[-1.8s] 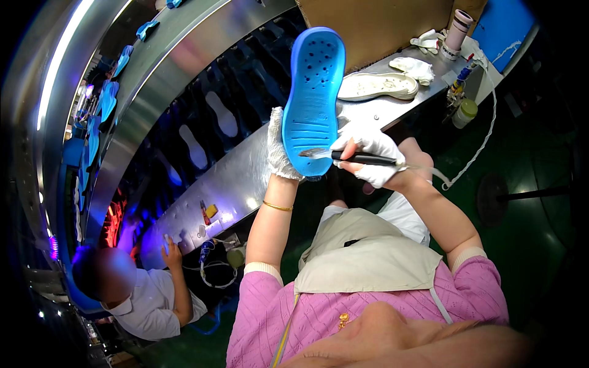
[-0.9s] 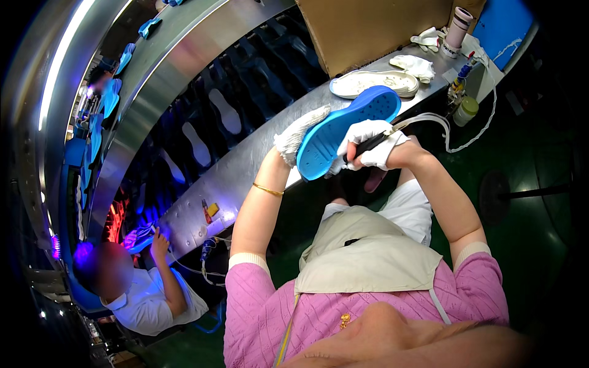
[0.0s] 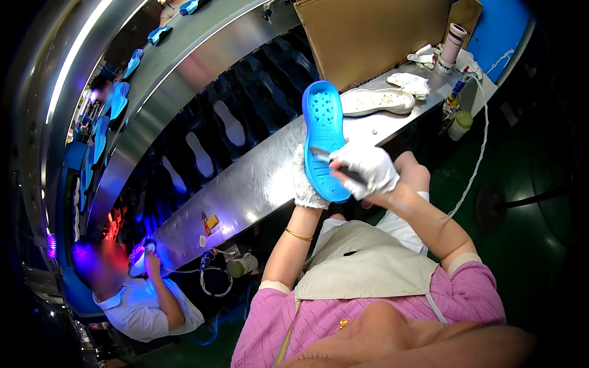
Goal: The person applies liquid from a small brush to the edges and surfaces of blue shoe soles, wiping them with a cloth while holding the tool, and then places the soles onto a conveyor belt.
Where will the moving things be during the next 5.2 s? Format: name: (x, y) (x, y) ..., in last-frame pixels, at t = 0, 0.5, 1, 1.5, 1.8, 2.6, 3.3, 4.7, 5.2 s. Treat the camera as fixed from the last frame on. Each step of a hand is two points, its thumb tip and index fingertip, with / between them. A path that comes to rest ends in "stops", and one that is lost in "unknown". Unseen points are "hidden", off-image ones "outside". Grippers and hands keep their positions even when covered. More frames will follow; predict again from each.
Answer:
black-handled brush with feed tube: (346, 169) (368, 103) (361, 134) (378, 136) (366, 145) (364, 170) (388, 165) (369, 194) (357, 191)
blue shoe sole: (325, 140) (326, 156) (311, 156) (190, 105) (142, 52) (179, 37) stops
blue shoe sole: (119, 100) (119, 100) (119, 100) (119, 100) (119, 100) (114, 116) (326, 211) (335, 200) (298, 162)
left hand: (291, 150)/(323, 135) (293, 162)/(339, 152) (282, 166)/(318, 154) (175, 117)/(229, 79) (192, 58)/(182, 41) (90, 136)/(91, 132) (278, 178)/(332, 167) (302, 191)/(338, 182) (267, 172)/(307, 142)
right hand: (337, 171)/(337, 165) (353, 108)/(354, 105) (346, 146)/(345, 137) (364, 145)/(364, 136) (356, 154)/(355, 147) (362, 171)/(352, 159) (376, 169)/(382, 156) (355, 201)/(359, 195) (340, 203)/(341, 195)

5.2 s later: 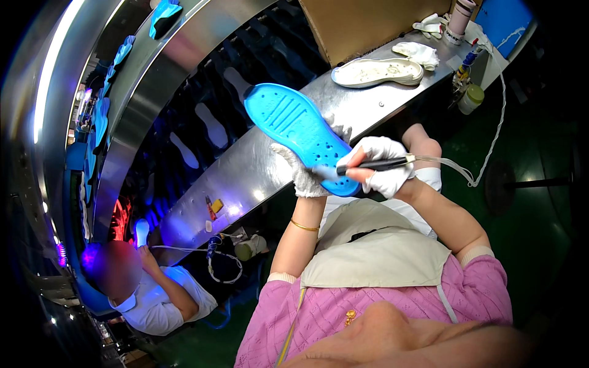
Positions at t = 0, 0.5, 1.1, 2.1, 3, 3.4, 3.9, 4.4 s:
black-handled brush with feed tube: (366, 167) (362, 164) (370, 148) (379, 128) (367, 147) (360, 158) (367, 138) (350, 175)
blue shoe sole: (303, 136) (275, 118) (319, 101) (308, 108) (337, 157) (326, 148) (312, 133) (295, 111)
left hand: (270, 149)/(310, 115) (242, 148)/(287, 91) (291, 111)/(330, 90) (290, 90)/(310, 94) (302, 143)/(332, 129) (291, 135)/(324, 119) (275, 149)/(309, 121) (265, 148)/(296, 116)
right hand: (348, 180)/(349, 171) (351, 169)/(353, 163) (363, 166)/(361, 159) (365, 143)/(365, 140) (351, 148)/(351, 138) (347, 168)/(345, 157) (349, 150)/(351, 143) (336, 177)/(339, 171)

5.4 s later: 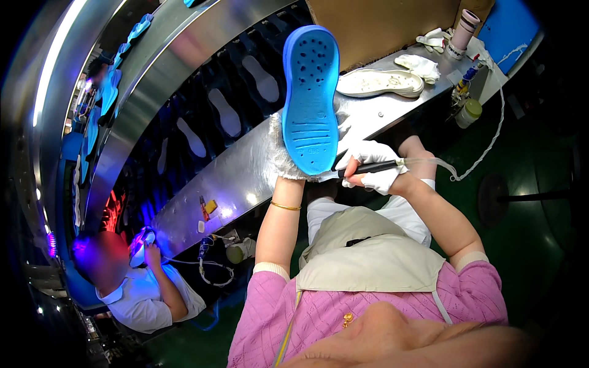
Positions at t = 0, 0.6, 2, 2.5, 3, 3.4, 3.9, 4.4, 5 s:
black-handled brush with feed tube: (363, 169) (362, 157) (359, 143) (365, 122) (348, 165) (361, 135) (354, 190) (377, 159) (367, 156)
blue shoe sole: (309, 101) (313, 96) (323, 116) (327, 130) (318, 136) (315, 141) (279, 128) (137, 29) (153, 22)
blue shoe sole: (109, 91) (109, 91) (109, 91) (109, 91) (109, 91) (109, 91) (109, 91) (109, 91) (115, 81)
left hand: (268, 116)/(311, 99) (269, 102)/(317, 89) (289, 125)/(320, 112) (283, 138)/(332, 123) (280, 143)/(317, 131) (277, 149)/(322, 135) (247, 148)/(289, 126) (117, 50)/(141, 21) (118, 98)/(113, 97)
right hand: (350, 183)/(353, 177) (354, 168)/(357, 159) (341, 152)/(343, 145) (353, 130)/(355, 126) (340, 169)/(339, 165) (355, 138)/(354, 136) (349, 187)/(337, 185) (370, 170)/(371, 166) (363, 169)/(355, 147)

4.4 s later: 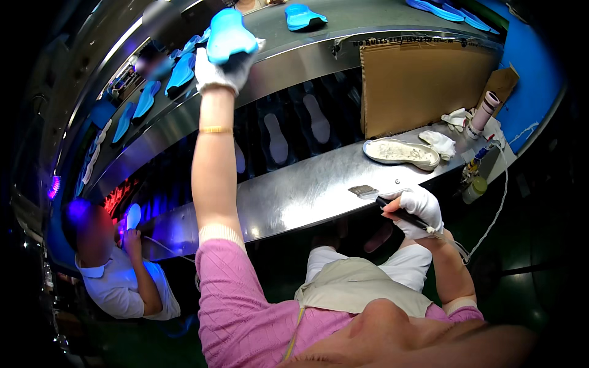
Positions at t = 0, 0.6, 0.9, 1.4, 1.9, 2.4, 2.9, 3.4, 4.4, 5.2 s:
black-handled brush with feed tube: (395, 208) (386, 206) (382, 214) (399, 211) (382, 199) (373, 204) (372, 236) (377, 232) (381, 215) (385, 207)
blue shoe sole: (230, 37) (251, 38) stops
blue shoe sole: (180, 74) (184, 71) (198, 70) (307, 221) (350, 222) (352, 221) (345, 230) (344, 200) (339, 162) (359, 175)
left hand: (204, 45)/(231, 31) (178, 88)/(173, 85) (187, 80)/(185, 79) (261, 138)/(274, 164) (303, 196)/(339, 184) (314, 193)/(344, 185) (307, 194)/(352, 193) (316, 196)/(356, 189) (309, 179)/(351, 154) (361, 156)/(360, 165)
right hand: (387, 216)/(390, 212) (381, 216)/(377, 198) (380, 221)/(375, 209) (390, 213)/(395, 204) (369, 199)/(375, 193) (363, 206)/(368, 195) (360, 242)/(363, 234) (368, 233)/(371, 230) (369, 224)/(374, 217) (373, 216)/(374, 212)

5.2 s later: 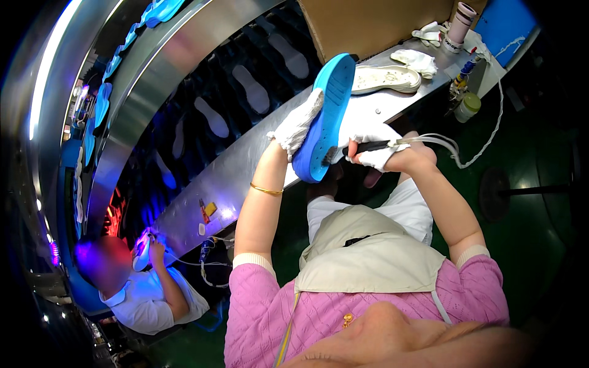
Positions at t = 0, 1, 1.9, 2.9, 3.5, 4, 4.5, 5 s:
black-handled brush with feed tube: (365, 147) (376, 126) (358, 181) (359, 170) (365, 194) (357, 173) (365, 158) (392, 137)
blue shoe sole: (325, 118) (326, 154) (313, 144) (294, 108) (298, 100) (328, 102) (351, 125) (347, 125)
left hand: (322, 94)/(328, 103) (306, 150)/(334, 133) (278, 132)/(310, 116) (261, 143)/(293, 113) (255, 123)/(303, 96) (286, 101)/(333, 101) (329, 109)/(342, 113) (319, 108)/(341, 118)
right hand: (353, 161)/(353, 156) (359, 127)/(365, 119) (344, 188)/(345, 180) (347, 179)/(348, 173) (358, 205)/(359, 201) (348, 183)/(348, 179) (359, 173)/(356, 167) (378, 153)/(378, 146)

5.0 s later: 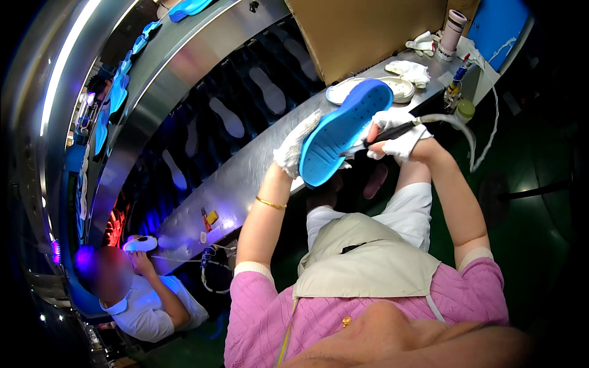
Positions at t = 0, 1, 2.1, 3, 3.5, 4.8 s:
black-handled brush with feed tube: (382, 136) (362, 111) (367, 126) (395, 111) (381, 111) (386, 123)
blue shoe sole: (342, 131) (340, 121) (320, 120) (182, 23) stops
blue shoe sole: (118, 94) (118, 94) (118, 94) (118, 94) (145, 63) (319, 174)
left hand: (315, 114)/(336, 124) (313, 120)/(340, 111) (289, 128)/(323, 118) (189, 35)/(204, 29) (148, 84)/(145, 80) (276, 148)/(327, 142)
right hand: (369, 152)/(369, 145) (353, 113)/(354, 107) (360, 128)/(354, 120) (388, 119)/(393, 109) (374, 121)/(377, 111) (372, 128)/(377, 118)

